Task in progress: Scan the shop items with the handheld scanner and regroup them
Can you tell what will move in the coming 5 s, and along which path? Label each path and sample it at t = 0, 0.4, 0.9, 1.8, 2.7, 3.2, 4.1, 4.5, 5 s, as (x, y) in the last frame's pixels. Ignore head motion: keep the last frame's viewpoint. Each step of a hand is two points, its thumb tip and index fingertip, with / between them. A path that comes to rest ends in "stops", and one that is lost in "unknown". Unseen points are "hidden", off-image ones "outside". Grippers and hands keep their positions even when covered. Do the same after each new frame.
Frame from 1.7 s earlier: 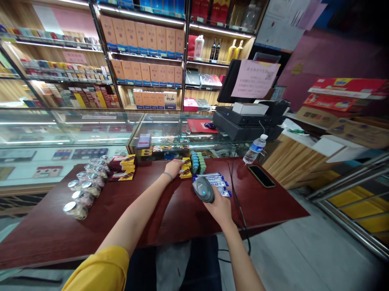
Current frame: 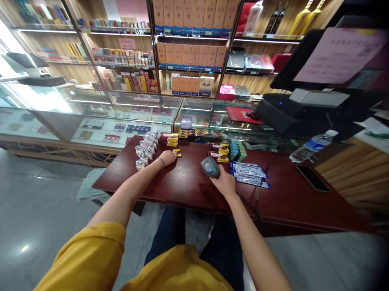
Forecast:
gray handheld barcode scanner: (210, 168) (212, 167) (215, 169) (214, 170) (248, 170) (248, 170) (220, 164) (212, 164) (213, 165)
yellow and maroon snack packet: (174, 153) (174, 145) (189, 151) (189, 150) (221, 146) stops
left hand: (175, 156)/(174, 155) (177, 149)/(177, 147) (189, 153)/(187, 153) (189, 154)/(187, 153) (220, 147)/(220, 147) (222, 150)/(227, 148) (173, 143)/(177, 138) (170, 140)/(175, 135) (173, 139)/(177, 134)
right hand: (211, 175)/(216, 169) (212, 175)/(216, 169) (214, 175)/(219, 168) (214, 176)/(219, 169) (248, 176)/(253, 171) (248, 176)/(253, 172) (219, 170)/(225, 163) (213, 170)/(218, 162) (214, 172)/(219, 164)

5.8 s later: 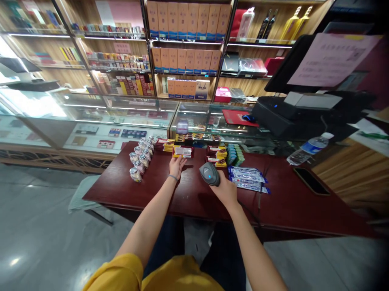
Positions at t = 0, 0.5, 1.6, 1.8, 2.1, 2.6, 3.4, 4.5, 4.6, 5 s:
gray handheld barcode scanner: (210, 174) (207, 178) (238, 175) (245, 176) (249, 179) (247, 179) (218, 169) (209, 168) stops
yellow and maroon snack packet: (183, 152) (184, 152) (204, 144) (215, 148) stops
yellow and maroon snack packet: (165, 141) (165, 141) (165, 141) (165, 141) (165, 141) (165, 141) (165, 141) (167, 139) (170, 141) (180, 152)
left hand: (182, 155)/(181, 155) (182, 156)/(181, 155) (204, 147)/(205, 144) (212, 150)/(213, 148) (220, 152)/(220, 151) (222, 153)/(224, 151) (173, 154)/(176, 148) (165, 144)/(166, 140) (168, 145)/(168, 142) (181, 156)/(178, 156)
right hand: (211, 181)/(215, 173) (209, 185)/(213, 179) (237, 182)/(243, 176) (244, 184)/(249, 178) (249, 186)/(255, 178) (248, 186)/(253, 180) (217, 175)/(223, 168) (211, 174)/(215, 165) (211, 174)/(215, 165) (210, 178)/(215, 168)

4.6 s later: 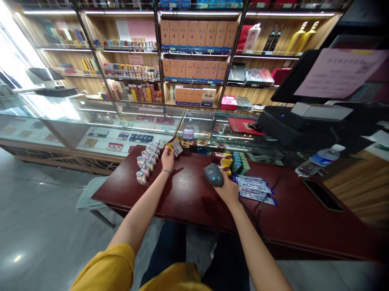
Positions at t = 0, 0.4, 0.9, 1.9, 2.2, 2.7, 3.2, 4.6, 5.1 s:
gray handheld barcode scanner: (213, 175) (214, 178) (209, 182) (225, 181) (238, 181) (250, 184) (249, 185) (201, 170) (201, 171)
yellow and maroon snack packet: (176, 146) (185, 158) (185, 159) (196, 155) (212, 149) (225, 154) stops
left hand: (174, 150)/(174, 148) (186, 162)/(183, 161) (186, 163)/(183, 159) (196, 158)/(195, 155) (212, 153)/(212, 149) (228, 157)/(230, 157) (227, 160)/(231, 156) (170, 158)/(174, 150) (172, 153)/(174, 150)
right hand: (215, 181)/(220, 173) (215, 185)/(219, 175) (212, 190)/(214, 182) (226, 188)/(230, 181) (237, 188)/(243, 181) (250, 191)/(255, 184) (249, 191)/(253, 184) (201, 177)/(206, 172) (201, 177)/(205, 172)

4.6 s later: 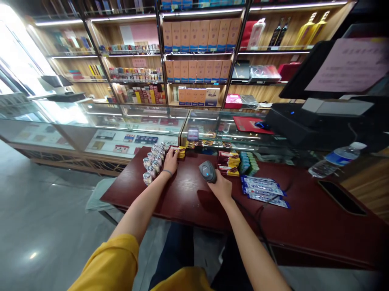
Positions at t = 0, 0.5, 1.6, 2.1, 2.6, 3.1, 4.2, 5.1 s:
gray handheld barcode scanner: (208, 171) (207, 172) (214, 179) (217, 180) (235, 180) (256, 182) (262, 186) (222, 176)
yellow and maroon snack packet: (177, 149) (178, 150) (195, 160) (194, 159) (202, 158) (227, 153) stops
left hand: (175, 160)/(179, 151) (177, 154)/(180, 151) (196, 164)/(193, 161) (195, 163)/(192, 162) (201, 159)/(200, 158) (224, 154)/(224, 154) (232, 160)/(237, 155) (176, 158)/(179, 150)
right hand: (208, 179)/(213, 174) (208, 179)/(212, 173) (214, 187)/(219, 180) (217, 188)/(223, 180) (235, 188)/(240, 179) (255, 190)/(261, 183) (263, 193)/(269, 187) (222, 182)/(228, 174)

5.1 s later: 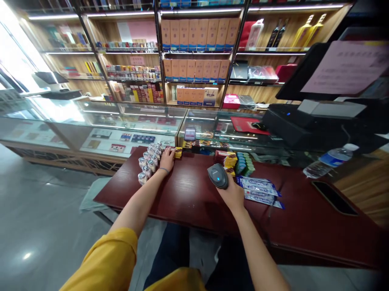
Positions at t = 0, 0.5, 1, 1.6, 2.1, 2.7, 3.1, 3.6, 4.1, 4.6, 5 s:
gray handheld barcode scanner: (218, 176) (215, 177) (217, 180) (213, 185) (214, 184) (248, 187) (258, 192) (257, 191) (252, 189) (229, 182) (220, 180)
yellow and maroon snack packet: (174, 150) (175, 151) (181, 154) (189, 159) (190, 159) (220, 163) (225, 169) (228, 170) (226, 168) stops
right hand: (218, 183)/(224, 174) (216, 184)/(220, 176) (218, 187)/(223, 179) (213, 192)/(218, 183) (215, 192)/(219, 183) (247, 195)/(254, 188) (256, 199)/(264, 191) (256, 199)/(264, 194) (250, 197)/(258, 190) (229, 190)/(235, 183) (220, 187)/(225, 179)

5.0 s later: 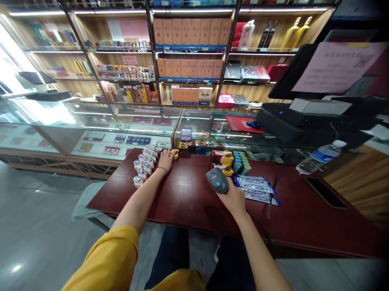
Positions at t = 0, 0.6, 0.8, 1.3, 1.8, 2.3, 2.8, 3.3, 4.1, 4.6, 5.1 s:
gray handheld barcode scanner: (217, 180) (218, 182) (218, 184) (215, 189) (214, 191) (232, 189) (250, 192) (254, 193) (241, 191) (228, 186) (226, 184)
yellow and maroon snack packet: (171, 151) (171, 151) (180, 158) (186, 162) (185, 162) (193, 163) (223, 167) stops
left hand: (172, 159)/(175, 152) (170, 156)/(171, 152) (178, 161)/(176, 159) (184, 165)/(181, 164) (184, 166)/(180, 164) (192, 165)/(191, 162) (224, 168)/(224, 167) (230, 172)/(233, 171) (187, 168)/(190, 163) (172, 163)/(174, 154) (172, 159)/(176, 154)
right hand: (218, 187)/(222, 179) (219, 189)/(222, 180) (218, 191)/(223, 183) (217, 196)/(221, 188) (215, 198)/(219, 190) (230, 197)/(236, 190) (249, 199)/(255, 192) (253, 201)/(260, 194) (240, 198)/(247, 191) (227, 193)/(233, 188) (225, 191)/(230, 186)

